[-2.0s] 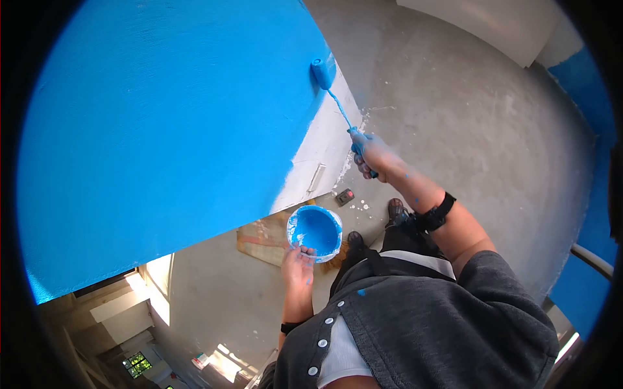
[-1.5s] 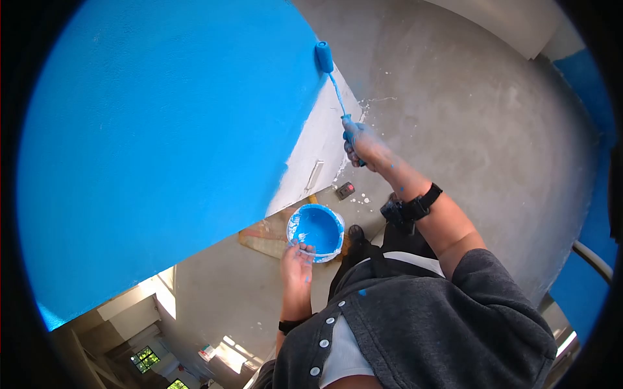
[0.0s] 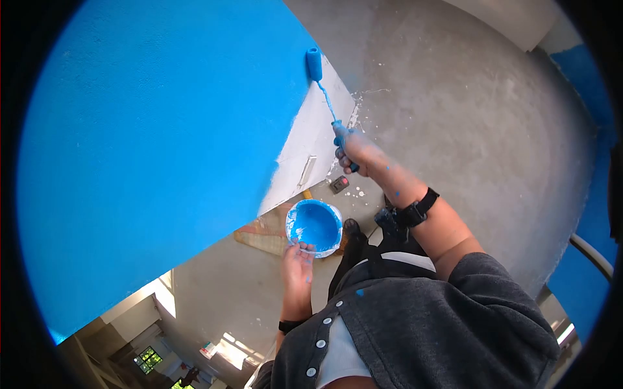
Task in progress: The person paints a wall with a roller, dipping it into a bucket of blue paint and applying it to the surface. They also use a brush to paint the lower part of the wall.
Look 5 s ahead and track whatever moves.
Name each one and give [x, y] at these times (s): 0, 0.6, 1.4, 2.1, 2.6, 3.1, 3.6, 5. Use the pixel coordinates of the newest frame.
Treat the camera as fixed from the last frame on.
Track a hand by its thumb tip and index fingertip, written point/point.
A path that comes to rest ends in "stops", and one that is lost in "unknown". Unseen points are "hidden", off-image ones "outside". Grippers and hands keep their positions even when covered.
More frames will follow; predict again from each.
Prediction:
small blue paint roller: [329, 103] [329, 96] [316, 111] [289, 181] [298, 167] [288, 173] [291, 131] [249, 124]
bucket of blue paint: [313, 228] [316, 225] [312, 231] [310, 237] [311, 236] [308, 238] [307, 240] [303, 242]
right hand: [335, 126]/[338, 145] [333, 119]/[334, 142] [323, 137]/[331, 161] [308, 216]/[318, 219] [315, 198]/[325, 201] [309, 203]/[318, 205] [308, 182]/[320, 185] [280, 182]/[293, 184]

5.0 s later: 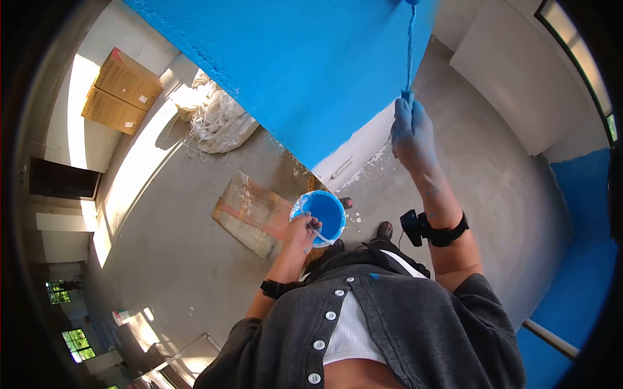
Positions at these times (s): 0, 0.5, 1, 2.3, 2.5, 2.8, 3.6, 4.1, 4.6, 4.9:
small blue paint roller: [410, 51] [343, 115] [339, 119] [339, 175] [334, 195] [352, 199] [362, 168] [389, 211] [391, 205] [388, 209]
bucket of blue paint: [318, 218] [307, 222] [296, 235] [294, 232] [291, 234] [304, 230] [316, 224] [337, 214] [351, 218] [343, 223]
left hand: [308, 218]/[309, 216] [303, 219]/[304, 217] [290, 232]/[290, 228] [285, 233]/[285, 230] [282, 235]/[281, 232] [288, 231]/[289, 229] [302, 226]/[301, 225] [322, 220]/[322, 218] [338, 223]/[340, 220] [333, 226]/[336, 223]
right hand: [398, 103]/[398, 116] [374, 182]/[377, 178] [358, 193]/[369, 195] [358, 213]/[366, 215] [354, 226]/[363, 229] [362, 223]/[360, 240] [364, 180]/[360, 194] [373, 233]/[374, 238] [378, 223]/[374, 226] [376, 226]/[371, 229]

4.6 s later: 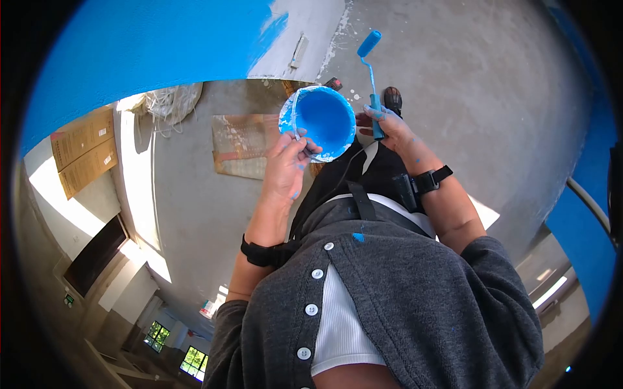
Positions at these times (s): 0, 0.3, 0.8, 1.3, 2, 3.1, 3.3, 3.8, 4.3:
small blue paint roller: [372, 78] [369, 85] [394, 79] [428, 61] [383, 89] [348, 104] [340, 108] [288, 89] [294, 74]
bucket of blue paint: [317, 124] [315, 130] [340, 122] [358, 104] [332, 99] [312, 94] [296, 95] [285, 109] [292, 110]
left hand: [301, 140]/[304, 134] [298, 147]/[301, 140] [286, 130]/[288, 128] [304, 107]/[318, 103] [291, 107]/[296, 104] [271, 114]/[283, 104] [260, 120]/[272, 109] [255, 133]/[264, 122] [260, 128]/[273, 119]
right hand: [364, 108]/[361, 111] [363, 112]/[358, 117] [395, 113]/[390, 118] [428, 89]/[426, 95] [440, 106]/[442, 98] [402, 135]/[399, 125] [381, 134]/[380, 135] [325, 111]/[314, 126] [319, 96]/[315, 111]

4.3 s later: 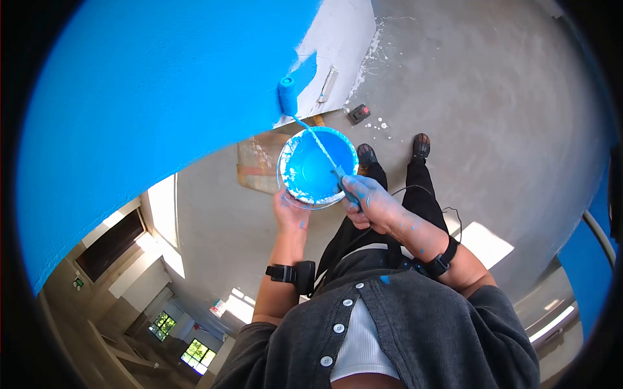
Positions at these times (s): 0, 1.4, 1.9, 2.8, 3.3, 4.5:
small blue paint roller: [320, 145] [359, 45] [368, 3] [356, 1] [353, 8] [328, 64]
right hand: [347, 175]/[341, 191] [366, 79]/[366, 102] [375, 30]/[378, 54] [360, 26]/[364, 53] [355, 32]/[356, 56] [337, 89]/[341, 108]

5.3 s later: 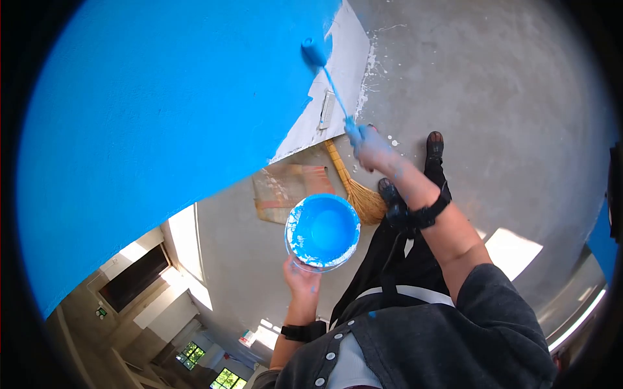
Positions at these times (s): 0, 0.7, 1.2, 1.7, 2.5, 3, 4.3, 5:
small blue paint roller: [336, 92] [324, 192] [339, 148] [352, 85] [334, 160] [339, 152] [332, 153] [334, 156]
right hand: [347, 128]/[355, 148] [359, 232]/[366, 253] [362, 163]/[369, 184] [357, 104]/[362, 121] [349, 195]/[352, 196] [352, 178]/[355, 197] [341, 187]/[344, 201] [344, 180]/[348, 197]

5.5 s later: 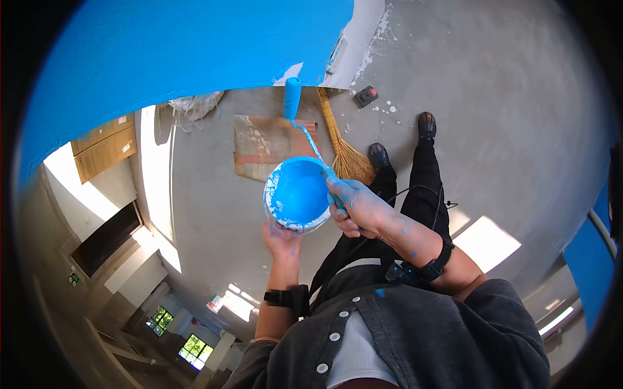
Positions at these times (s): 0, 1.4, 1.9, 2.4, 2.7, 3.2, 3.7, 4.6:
small blue paint roller: [312, 145] [316, 150] [312, 163] [355, 136] [367, 40] [362, 43] outside [256, 10]
bucket of blue paint: [298, 194] [296, 191] [297, 191] [299, 193] [301, 193] [304, 194] [277, 198] [298, 196]
left hand: [268, 217]/[280, 203] [269, 219]/[282, 201] [270, 218]/[281, 201] [269, 220]/[281, 200] [269, 222]/[281, 202] [266, 222]/[283, 202] [254, 245]/[261, 216] [302, 239]/[306, 217]
right hand: [331, 182]/[335, 205] [359, 184]/[365, 212] [352, 196]/[358, 226] [376, 177]/[378, 204] [378, 86]/[376, 118] [384, 89]/[388, 133] outside outside/[288, 4]

